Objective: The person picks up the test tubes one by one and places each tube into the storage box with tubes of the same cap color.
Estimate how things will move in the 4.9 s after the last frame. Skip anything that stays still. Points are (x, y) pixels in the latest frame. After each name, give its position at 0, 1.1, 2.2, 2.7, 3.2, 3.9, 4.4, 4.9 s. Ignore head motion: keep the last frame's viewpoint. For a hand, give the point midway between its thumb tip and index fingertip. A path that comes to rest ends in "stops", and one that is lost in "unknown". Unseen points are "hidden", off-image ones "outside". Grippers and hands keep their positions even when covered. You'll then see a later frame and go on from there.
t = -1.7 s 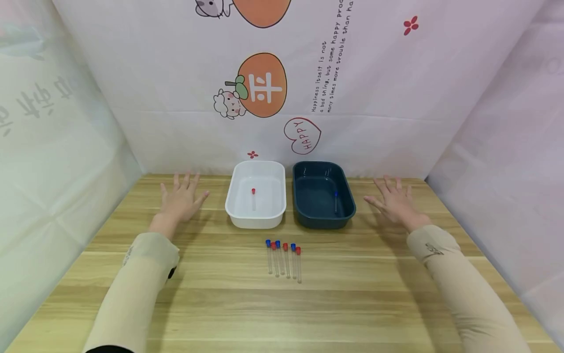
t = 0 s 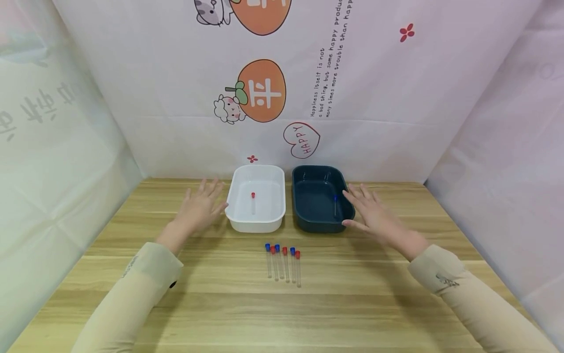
right hand: (349, 207) (317, 236) (305, 254) unknown

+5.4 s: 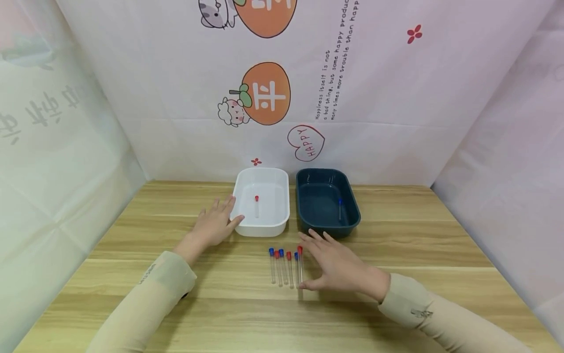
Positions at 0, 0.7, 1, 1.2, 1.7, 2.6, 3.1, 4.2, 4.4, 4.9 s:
red-capped test tube: (300, 266) (298, 240) (294, 236) (290, 234) (281, 226) (270, 211) (265, 206) stops
right hand: (304, 262) (303, 239) (298, 235) (294, 233) (285, 225) (274, 209) (270, 204) stops

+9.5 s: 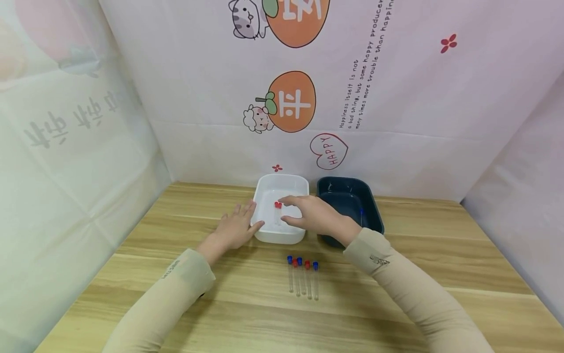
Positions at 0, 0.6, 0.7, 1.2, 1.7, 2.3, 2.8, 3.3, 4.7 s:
blue-capped test tube: (316, 280) (316, 280) (316, 280) (316, 280) (316, 280) (316, 280) (316, 280) (316, 281) (339, 258)
right hand: (285, 212) (302, 226) (305, 228) (318, 248) (323, 267) (322, 277) (320, 279) (319, 278) (343, 254)

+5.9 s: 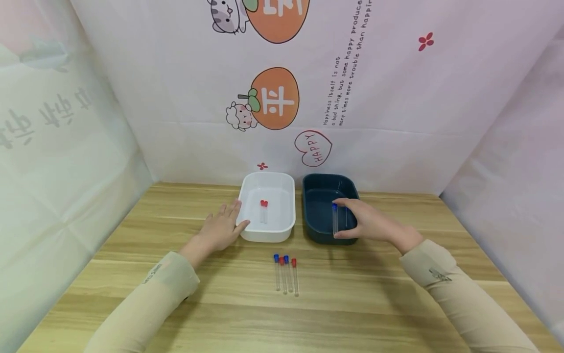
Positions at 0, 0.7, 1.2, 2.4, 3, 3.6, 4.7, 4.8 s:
blue-capped test tube: (335, 220) (328, 212) (322, 210) (313, 212) stops
right hand: (339, 218) (333, 210) (326, 208) (318, 211) (316, 213) (315, 214) (319, 204) (320, 203)

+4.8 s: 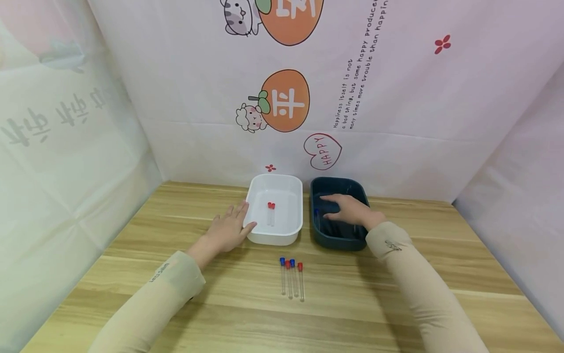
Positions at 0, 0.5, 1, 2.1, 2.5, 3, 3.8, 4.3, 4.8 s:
right hand: (328, 207) (334, 203) (338, 206) (329, 233) (318, 251) (309, 266) (304, 277) stops

